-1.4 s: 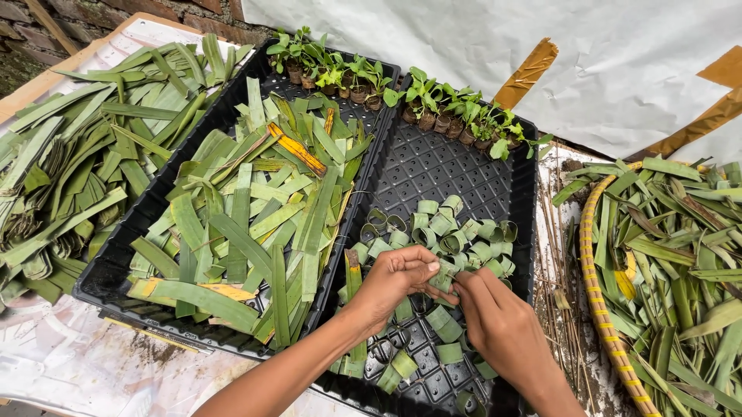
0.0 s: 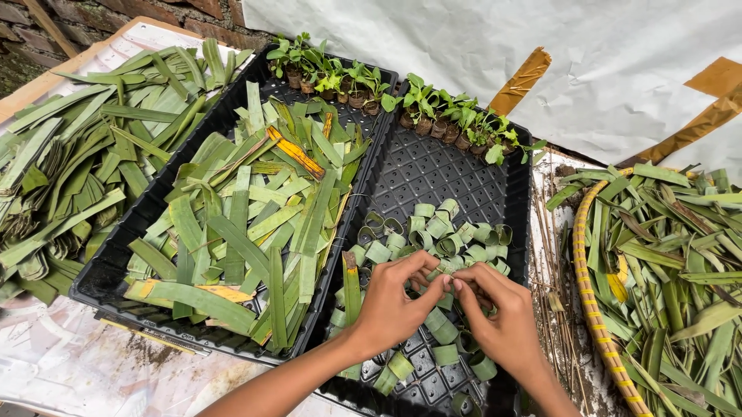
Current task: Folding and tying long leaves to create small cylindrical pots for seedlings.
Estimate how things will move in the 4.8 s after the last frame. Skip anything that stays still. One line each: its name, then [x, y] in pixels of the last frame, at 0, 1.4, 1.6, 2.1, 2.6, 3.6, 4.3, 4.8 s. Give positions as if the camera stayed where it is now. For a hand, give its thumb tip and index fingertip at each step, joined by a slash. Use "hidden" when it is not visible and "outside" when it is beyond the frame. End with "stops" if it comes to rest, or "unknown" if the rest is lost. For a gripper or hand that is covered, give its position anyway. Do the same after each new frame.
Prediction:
small rolled green leaf ring: [446, 281] [460, 266] [459, 266] [461, 265] [459, 267] [461, 275] [461, 266] [468, 267]
left hand: [446, 278]/[446, 283] [451, 270]/[451, 258] [443, 257]/[446, 257] [460, 278]/[455, 261] [457, 278]/[455, 270] [464, 289]/[454, 297] [458, 273]/[461, 276] [456, 273]/[466, 266]
right hand: [456, 284]/[447, 280] [469, 279]/[465, 280] [471, 278]/[463, 278] [471, 280]/[462, 280] [463, 282]/[456, 286] [470, 290]/[460, 289] [474, 288]/[461, 286] [477, 285]/[473, 279]

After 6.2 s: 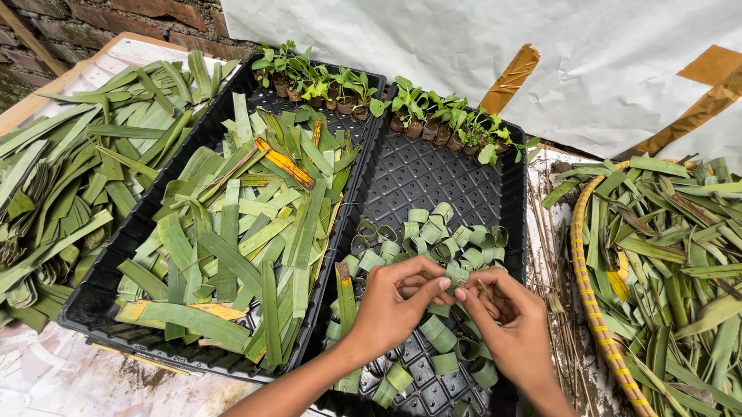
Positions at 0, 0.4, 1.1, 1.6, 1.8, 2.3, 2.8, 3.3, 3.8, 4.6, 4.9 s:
dark green leaf strip: [310, 222] [310, 222] [310, 222] [310, 222] [310, 222] [310, 222] [310, 222] [303, 226] [301, 218] [277, 249] [261, 243]
left hand: [452, 286]/[452, 285] [450, 286]/[454, 276] [454, 290]/[456, 278] [446, 286]/[449, 275] [431, 271]/[436, 258] [426, 268]/[434, 265] [392, 253]/[400, 251] [289, 273]/[284, 239] [270, 275]/[279, 272] [281, 262]/[276, 231] [262, 248]/[252, 233]
right hand: [459, 296]/[462, 293] [458, 296]/[465, 305] [467, 291]/[470, 297] [462, 287]/[463, 293] [468, 278]/[463, 274] [466, 287]/[462, 278] [469, 277]/[462, 268] [306, 260]/[305, 235] [306, 284]/[295, 276] [284, 231]/[276, 237] [288, 239]/[286, 236]

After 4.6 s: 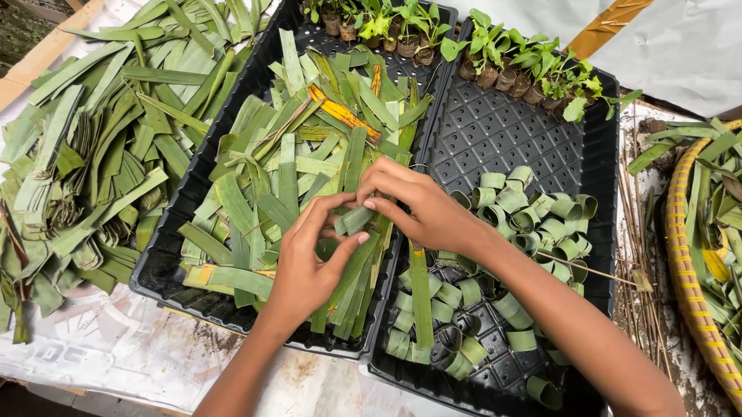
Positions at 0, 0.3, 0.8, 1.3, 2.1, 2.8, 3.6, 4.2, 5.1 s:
dark green leaf strip: [355, 219] [335, 210] [312, 208] [337, 211] [430, 234] [538, 220] [583, 288] [561, 282] [551, 248]
pale green leaf strip: hidden hidden [298, 207] [324, 215] [297, 218] stops
left hand: [362, 234]/[355, 199] [341, 218]/[329, 201] [305, 204]/[280, 187] [328, 210]/[300, 176] [429, 197]/[425, 209] [528, 208]/[510, 181] [584, 300]/[587, 290] [569, 276]/[568, 276] [538, 249]/[551, 233]
right hand: [367, 200]/[358, 207] [367, 209]/[366, 205] [367, 236]/[367, 231] [355, 223]/[346, 191] [436, 212]/[403, 215] [558, 258]/[550, 254] [622, 246]/[611, 240] [602, 249]/[576, 239] [546, 272]/[562, 248]

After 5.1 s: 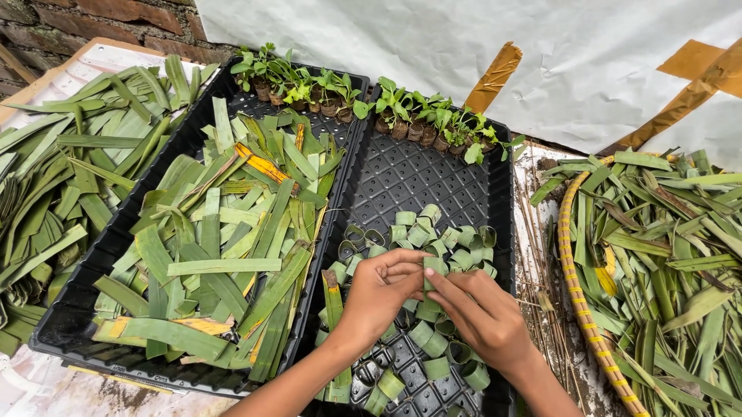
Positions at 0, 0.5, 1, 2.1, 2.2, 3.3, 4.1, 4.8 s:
dark green leaf strip: [435, 273] [435, 272] [456, 265] [432, 251] [430, 251] [435, 271] stops
left hand: [427, 275]/[437, 260] [426, 276]/[436, 257] [441, 282]/[442, 269] [428, 270]/[428, 261] [427, 269]/[428, 260] [431, 284]/[433, 279] [424, 279]/[430, 273] [423, 280]/[428, 275]
right hand: [431, 295]/[433, 271] [437, 293]/[441, 280] [456, 277]/[459, 283] [466, 278]/[463, 275] [464, 280]/[456, 276] [448, 289]/[441, 289] [446, 289]/[443, 293] [440, 292]/[437, 286]

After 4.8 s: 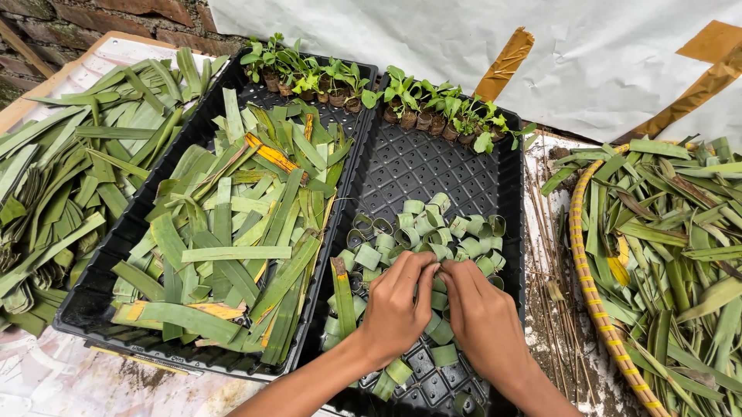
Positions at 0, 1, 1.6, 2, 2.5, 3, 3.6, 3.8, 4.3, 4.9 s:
left hand: [430, 267]/[435, 262] [434, 257]/[441, 254] [435, 253]/[441, 253] [431, 251]/[439, 255] [428, 255]/[437, 258] [431, 254]/[439, 260] [441, 266]/[442, 254] [442, 264]/[443, 258] [439, 266]/[438, 262] [443, 276]/[440, 271]
right hand: [447, 279]/[444, 274] [456, 273]/[452, 266] [454, 270]/[451, 269] [461, 269]/[458, 262] [457, 272]/[451, 266] [455, 276]/[454, 273] [455, 269]/[449, 263] [455, 271]/[446, 264] [452, 269]/[445, 267] [453, 278]/[445, 291]

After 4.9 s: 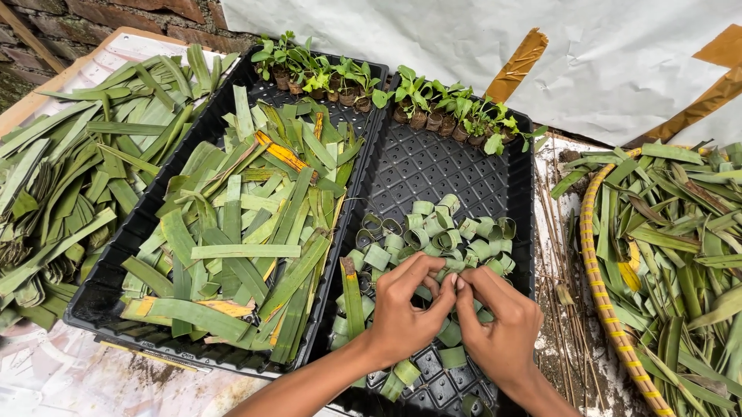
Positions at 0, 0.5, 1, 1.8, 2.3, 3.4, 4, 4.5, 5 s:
dark green leaf strip: [452, 269] [463, 277] [470, 258] [466, 260] [469, 266] [456, 268] hidden hidden hidden
long green leaf strip: hidden hidden hidden hidden hidden [287, 286] [287, 286] [292, 267] [257, 223]
left hand: [455, 279]/[452, 274] [463, 287]/[461, 283] [470, 267]/[472, 266] [459, 264]/[466, 268] [459, 269]/[463, 268] [428, 257]/[444, 250] [281, 266]/[292, 245] [285, 288]/[289, 270] [232, 249]/[241, 248]
right hand: [465, 281]/[456, 294] [473, 292]/[460, 304] [483, 276]/[473, 280] [475, 271]/[474, 269] [474, 272]/[464, 275] [491, 280]/[486, 258] [352, 266]/[331, 258] [316, 257]/[317, 253] [297, 231]/[296, 223]

